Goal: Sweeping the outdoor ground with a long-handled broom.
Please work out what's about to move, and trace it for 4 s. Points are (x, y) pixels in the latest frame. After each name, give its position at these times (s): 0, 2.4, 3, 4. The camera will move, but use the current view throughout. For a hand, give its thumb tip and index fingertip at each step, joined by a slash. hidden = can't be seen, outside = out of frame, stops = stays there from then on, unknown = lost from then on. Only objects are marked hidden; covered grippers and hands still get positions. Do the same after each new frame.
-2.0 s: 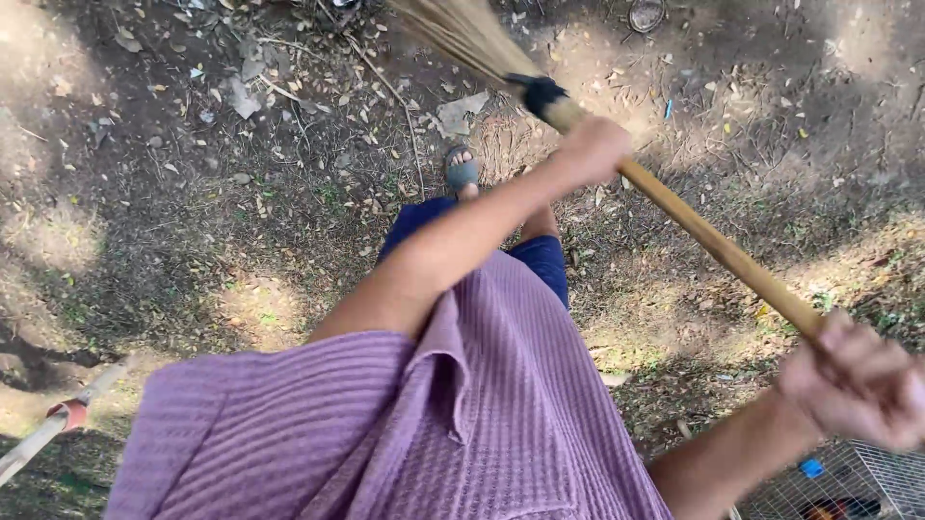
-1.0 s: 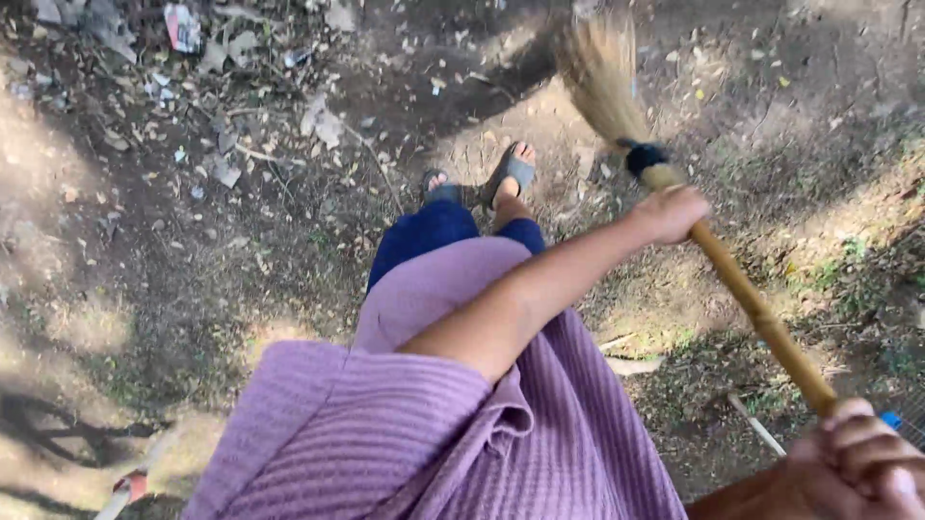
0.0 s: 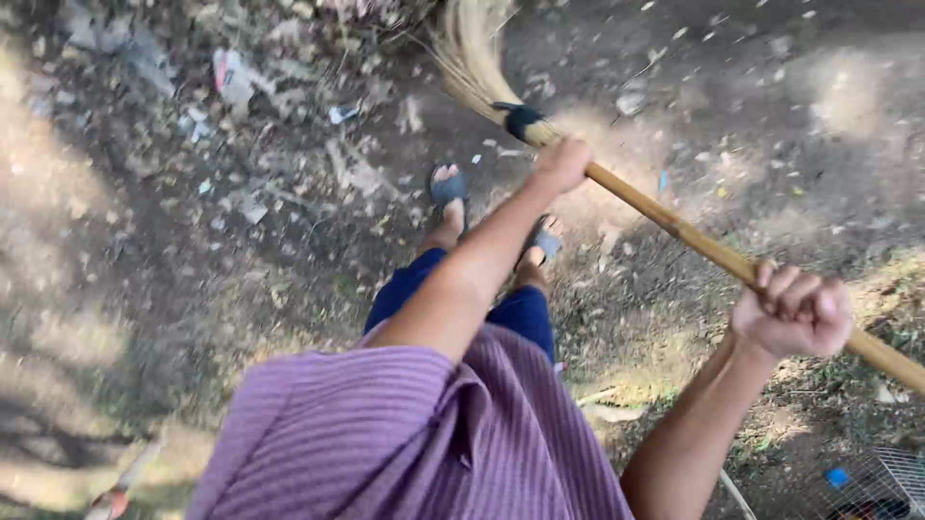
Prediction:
long-handled straw broom: (607, 179) outside (862, 97) outside
left hand: (582, 170)/(581, 168) outside (776, 99)/(784, 92) (801, 116)/(797, 109)
right hand: (835, 296)/(817, 319) outside outside outside

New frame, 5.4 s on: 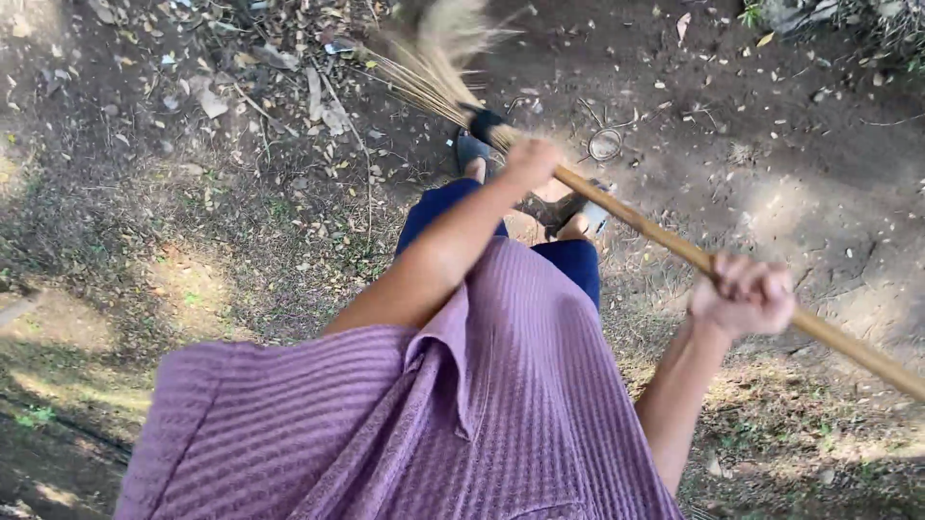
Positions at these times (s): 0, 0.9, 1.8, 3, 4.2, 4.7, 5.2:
long-handled straw broom: (578, 183) (831, 329) (849, 257) (524, 357) (200, 174) (373, 301) (274, 144)
left hand: (552, 166)/(552, 168) (799, 308)/(808, 307) (803, 247)/(803, 241) (519, 341)/(526, 330) (200, 140)/(196, 128) (408, 248)/(411, 245) (282, 122)/(286, 117)
right hand: (779, 284)/(762, 304) outside outside outside (290, 281)/(291, 298) outside (334, 229)/(334, 250)

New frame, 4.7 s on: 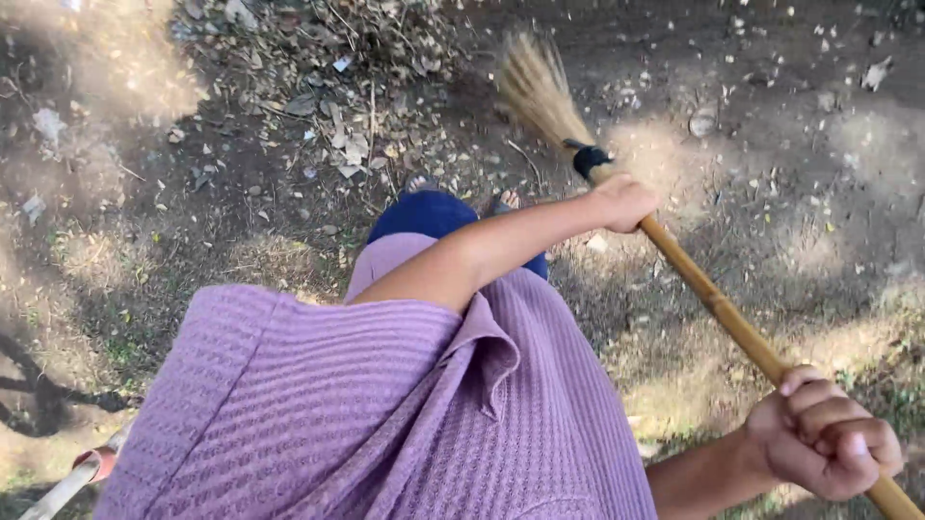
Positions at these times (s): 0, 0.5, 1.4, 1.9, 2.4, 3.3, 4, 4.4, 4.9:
long-handled straw broom: (659, 235) (489, 150) (395, 93) (601, 251) (528, 217) (512, 273) (364, 239) (417, 327) (293, 220)
left hand: (628, 213)/(627, 211) (462, 150)/(462, 146) (362, 102)/(361, 100) (571, 242)/(576, 239) (514, 213)/(517, 210) (501, 261)/(506, 256) (374, 233)/(377, 226) (424, 316)/(427, 309) (286, 208)/(287, 199)
right hand: (850, 426)/(828, 440) (617, 173)/(614, 195) (543, 99)/(539, 124) unknown

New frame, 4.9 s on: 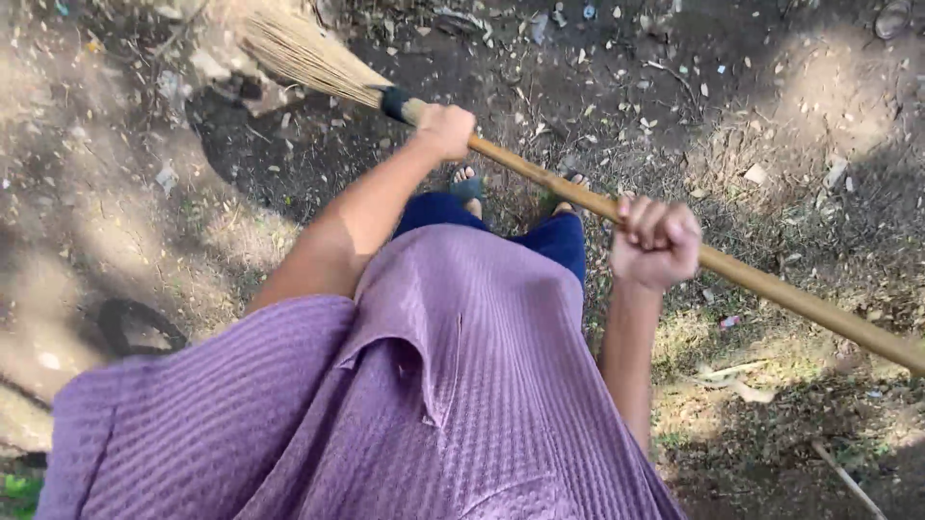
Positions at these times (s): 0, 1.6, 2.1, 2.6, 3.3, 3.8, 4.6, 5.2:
long-handled straw broom: (509, 160) (794, 123) outside (746, 96) outside outside (426, 136) (392, 306)
left hand: (462, 154)/(460, 144) (772, 111)/(768, 110) outside (707, 128)/(712, 108) outside outside (459, 141)/(459, 135) (393, 293)/(400, 293)
right hand: (678, 221)/(669, 245) outside outside/(754, 5) outside outside outside (438, 231)/(448, 259) outside

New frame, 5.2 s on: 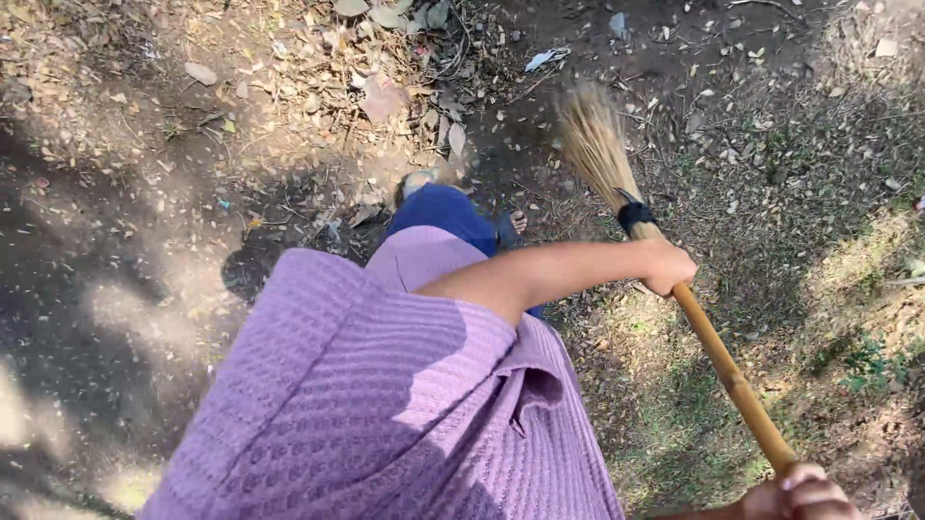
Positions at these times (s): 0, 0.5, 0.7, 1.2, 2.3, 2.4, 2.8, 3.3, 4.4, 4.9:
long-handled straw broom: (685, 298) (505, 222) (484, 210) (436, 157) (615, 215) (609, 249) (406, 179) (515, 352) (401, 415) (241, 278)
left hand: (660, 291)/(664, 289) (479, 209)/(480, 206) (456, 181)/(456, 184) (376, 131)/(376, 127) (595, 206)/(596, 205) (591, 245)/(597, 239) (378, 171)/(380, 164) (506, 347)/(513, 345) (406, 390)/(413, 383) (222, 241)/(231, 230)
right hand: (841, 512)/outside (630, 274)/(623, 292) (592, 251)/(585, 268) (558, 207)/(549, 222) (801, 430)/(771, 432) (759, 454)/(734, 454) (535, 235)/(529, 257) outside outside (318, 376)/(312, 389)

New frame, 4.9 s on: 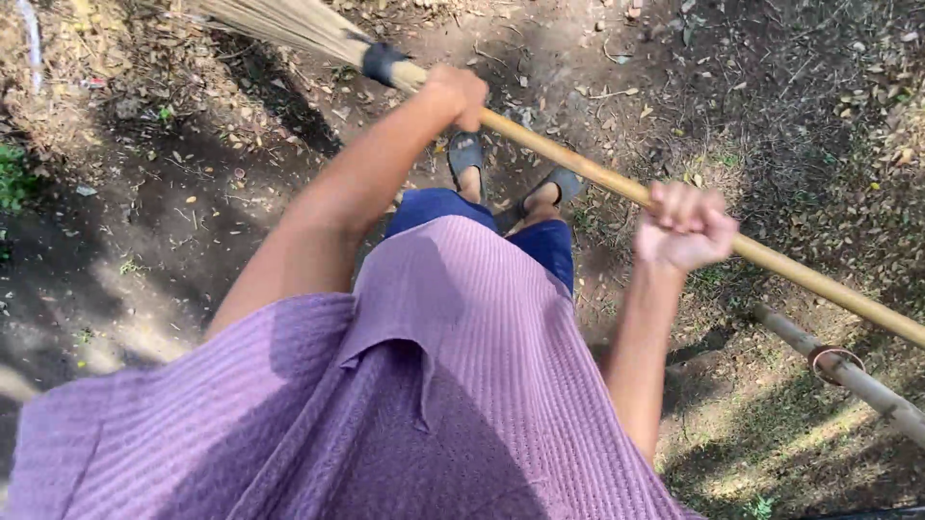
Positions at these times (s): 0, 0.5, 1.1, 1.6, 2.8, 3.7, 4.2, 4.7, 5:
long-handled straw broom: (528, 139) (632, 297) (614, 292) (502, 286) (508, 150) (661, 96) (615, 69) (791, 95) outside
left hand: (467, 122)/(467, 110) (614, 293)/(620, 283) (582, 252)/(591, 246) (482, 240)/(483, 235) (475, 106)/(470, 108) (618, 95)/(616, 91) (585, 77)/(589, 69) (737, 112)/(739, 108) outside
right hand: (713, 204)/(702, 226) (756, 492)/(739, 501) (751, 502)/(735, 505) (593, 389)/(579, 404) (638, 232)/(628, 249) (893, 255)/(848, 275) (807, 179)/(776, 205) outside/(904, 248) outside

